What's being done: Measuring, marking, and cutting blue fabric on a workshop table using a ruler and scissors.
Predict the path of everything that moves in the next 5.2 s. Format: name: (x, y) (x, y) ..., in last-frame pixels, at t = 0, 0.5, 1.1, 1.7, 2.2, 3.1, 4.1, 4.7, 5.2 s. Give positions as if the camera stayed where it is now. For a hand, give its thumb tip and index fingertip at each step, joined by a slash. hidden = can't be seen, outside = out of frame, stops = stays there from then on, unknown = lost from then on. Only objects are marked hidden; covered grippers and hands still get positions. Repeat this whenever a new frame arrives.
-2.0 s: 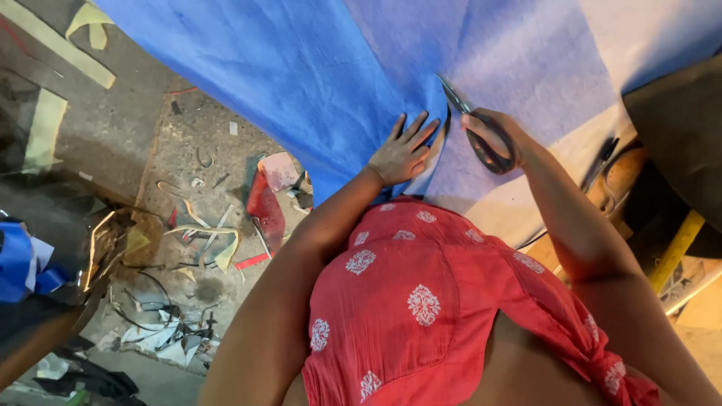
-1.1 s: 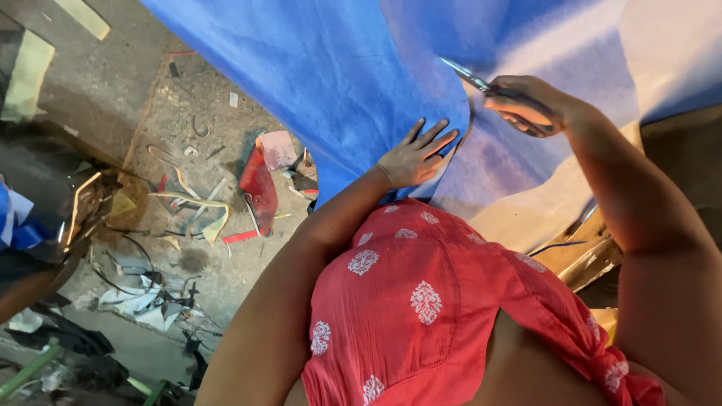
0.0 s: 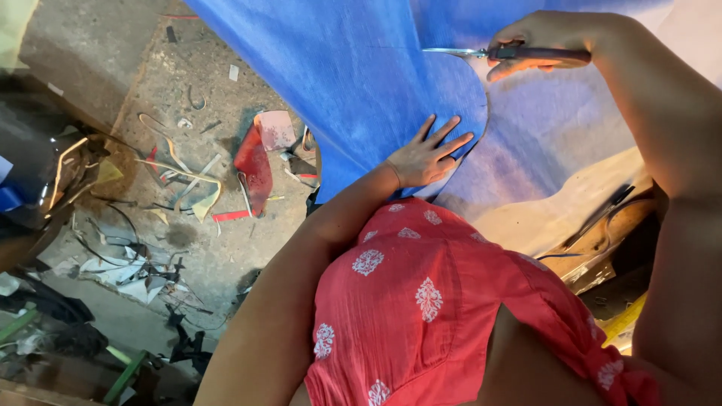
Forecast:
large dark-handled scissors: (505, 53) (476, 50) (434, 55) (403, 58) (393, 72) (359, 106) (341, 112) (355, 83) (373, 47)
blue fabric offcut: (338, 79) (335, 76) (340, 76) (314, 44) (283, 9) outside outside outside outside
left hand: (450, 168)/(447, 164) (453, 165)/(449, 163) (459, 166)/(453, 164) (459, 166)/(451, 164) (305, 61)/(283, 57) (316, 101)/(311, 115) (322, 135)/(315, 144) (315, 139)/(307, 148) (309, 139)/(305, 149)
right hand: (489, 79)/(499, 74) (460, 77)/(474, 73) (423, 84)/(433, 70) (387, 80)/(397, 71) (384, 55)/(394, 76) (354, 89)/(351, 109) (342, 97)/(328, 113) (368, 68)/(340, 92) outside/(363, 31)

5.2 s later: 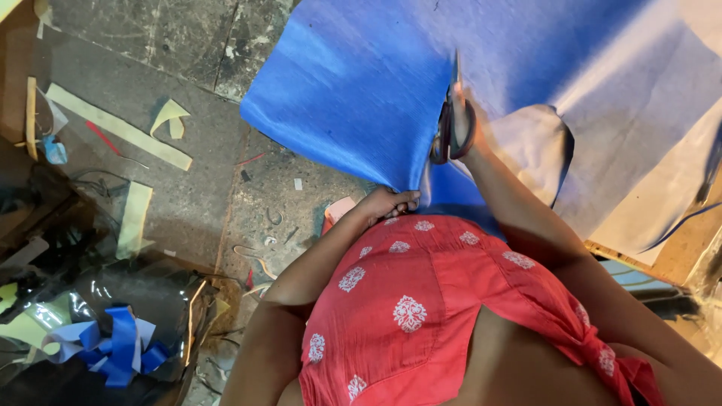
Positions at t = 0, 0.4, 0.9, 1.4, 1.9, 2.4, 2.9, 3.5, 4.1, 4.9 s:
large dark-handled scissors: (453, 106) (457, 83) (469, 63) (476, 35) (483, 6) outside outside outside outside outside
blue fabric offcut: (350, 96) (349, 97) (350, 93) (350, 83) (351, 80) (351, 81) (352, 86) (351, 82) stops
left hand: (419, 196)/(415, 206) (421, 190)/(415, 204) (404, 186)/(397, 187) (450, 99)/(441, 69) (449, 92)/(442, 69) (446, 91)/(435, 63) (447, 89)/(438, 60) (441, 86)/(439, 59) (449, 85)/(440, 57) (443, 71)/(439, 41)
right hand: (456, 66)/(440, 100) (460, 60)/(427, 76) (461, 41)/(456, 72) (466, 22)/(466, 53) (470, 1)/(484, 27) outside outside outside outside outside

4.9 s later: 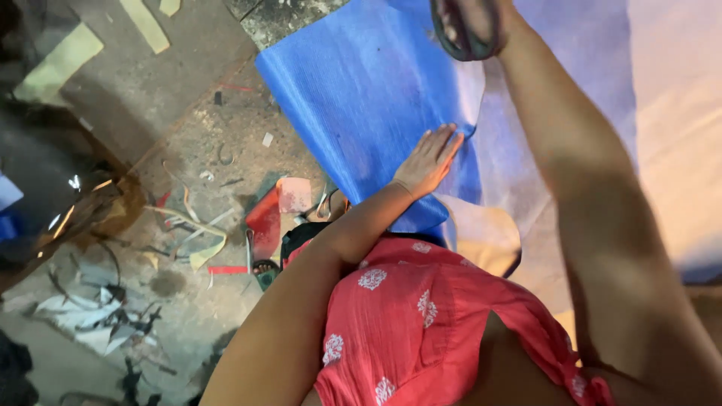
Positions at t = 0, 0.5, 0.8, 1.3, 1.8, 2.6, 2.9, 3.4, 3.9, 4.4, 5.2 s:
large dark-handled scissors: (460, 14) (567, 307) (545, 361) (496, 356) (490, 383) (457, 376) (453, 370) (457, 375) (480, 380) (500, 386) (534, 387)
blue fabric offcut: (367, 107) (331, 93) (338, 47) hidden hidden hidden hidden hidden hidden hidden hidden
rounded blue fabric panel: (587, 68) (587, 68) (587, 68) (531, 252) (537, 256) (520, 266) (522, 261) (522, 261) (521, 258) (533, 263) (539, 267)
left hand: (450, 157)/(463, 134) (369, 123)/(367, 114) (415, 2)/outside (487, 274)/(487, 272) (478, 323)/(518, 342) (448, 349)/(464, 359) (450, 352)/(466, 364) (437, 349)/(451, 365) (439, 349)/(442, 363) (449, 352)/(449, 370) (455, 357)/(448, 365)
right hand: (435, 12)/(443, 27) (573, 295)/(553, 290) (552, 355)/(540, 348) (501, 348)/(492, 347) (507, 383)/(484, 368) (470, 369)/(441, 360) (464, 367)/(449, 362) (470, 372)/(451, 367) (490, 375)/(470, 374) (514, 385)/(492, 373) (557, 377)/(522, 358)

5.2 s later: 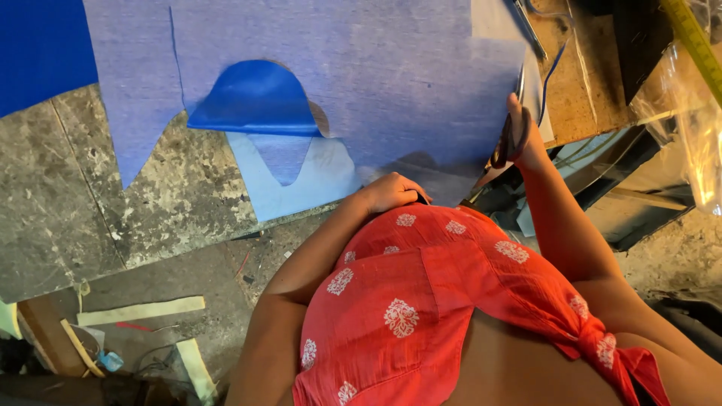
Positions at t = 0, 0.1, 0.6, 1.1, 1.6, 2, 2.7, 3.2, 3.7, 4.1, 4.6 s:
large dark-handled scissors: (516, 113) (517, 108) (512, 89) (523, 84) (481, 97) (357, 128) (261, 171) (271, 171) (272, 165) (279, 163) (315, 162)
rounded blue fabric panel: (361, 79) (359, 78) (366, 77) (329, 86) (333, 42) (273, 83) (247, 116) (251, 123) (254, 130) (257, 134) (264, 125)
left hand: (414, 197)/(429, 205) (410, 197)/(427, 204) (403, 187)/(421, 196) (375, 154)/(380, 147) (395, 99)/(393, 80) (359, 142)/(316, 113) (272, 213)/(255, 198) (271, 214)/(260, 203) (269, 208)/(260, 204) (274, 201)/(268, 199) (264, 197)/(264, 192)
right hand: (503, 85)/(486, 113) (509, 91)/(495, 116) (519, 66)/(512, 71) (504, 80)/(513, 76) (453, 95)/(471, 51) (354, 156)/(352, 113) (267, 206)/(251, 165) (273, 202)/(257, 166) (274, 203)/(259, 165) (282, 195)/(266, 159) (324, 189)/(302, 155)

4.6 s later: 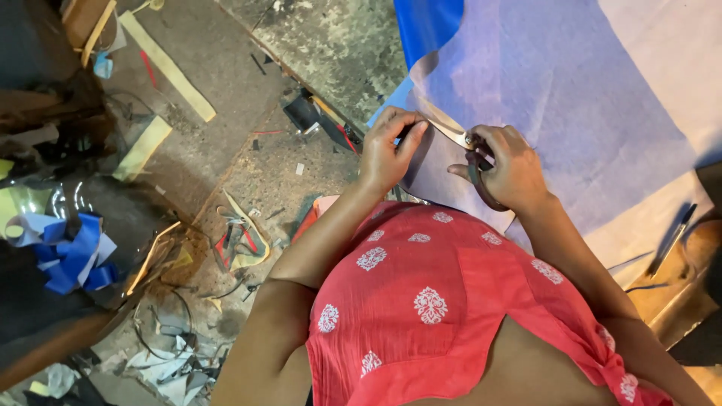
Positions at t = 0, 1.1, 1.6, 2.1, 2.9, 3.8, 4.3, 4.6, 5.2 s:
large dark-handled scissors: (470, 147) (481, 127) (463, 171) (481, 201) (673, 233) (575, 194) (562, 195) (555, 191) (577, 180)
rounded blue fabric panel: (451, 85) (458, 39) (459, 78) (449, 99) (565, 114) (518, 126) (517, 117) (517, 114) (524, 111)
left hand: (422, 121)/(424, 119) (453, 137)/(457, 130) (388, 68)/(400, 92) (442, 38)/(436, 1) (542, 159)/(584, 140) (541, 174)/(545, 173) (530, 180)/(540, 157) (531, 173)/(539, 157) (535, 149)/(541, 145)
right hand: (447, 168)/(471, 133) (452, 157)/(476, 114) (439, 197)/(449, 167) (475, 204)/(479, 184) (636, 206)/(672, 209) (538, 183)/(591, 176) (526, 182)/(564, 171) (527, 177)/(557, 170) (544, 178)/(582, 163)

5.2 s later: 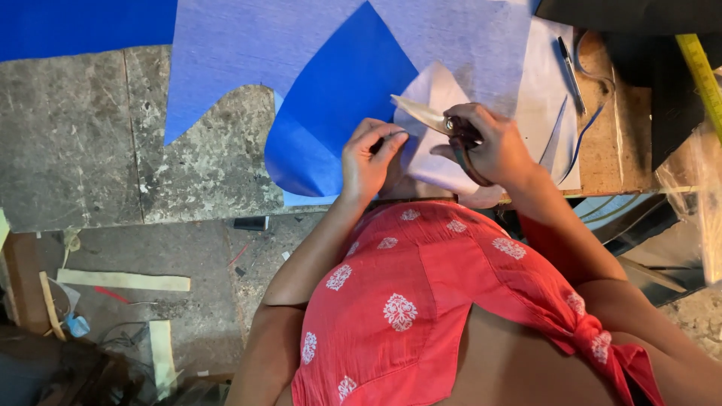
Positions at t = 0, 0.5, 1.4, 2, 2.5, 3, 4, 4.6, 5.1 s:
large dark-handled scissors: (453, 129) (457, 150) (498, 94) (463, 99) outside (649, 6) (692, 73) stops
rounded blue fabric panel: (370, 118) (363, 113) (386, 56) (374, 121) (488, 13) hidden hidden hidden hidden
blue fabric sheet with pointed, wavy edge: (299, 45) (299, 45) (299, 45) (299, 45) (299, 45) (299, 45) (451, 45) outside hidden
left hand: (404, 135)/(405, 129) (408, 131)/(409, 130) (288, 122)/(277, 131) (346, 223)/(356, 226) (432, 159)/(418, 146) (511, 168)/(520, 167) (515, 146)/(527, 121) (500, 211)/(504, 179) (487, 205)/(510, 178)
right hand: (431, 146)/(444, 115) (443, 161)/(455, 138) (470, 113)/(483, 84) (446, 107)/(456, 102) outside unknown

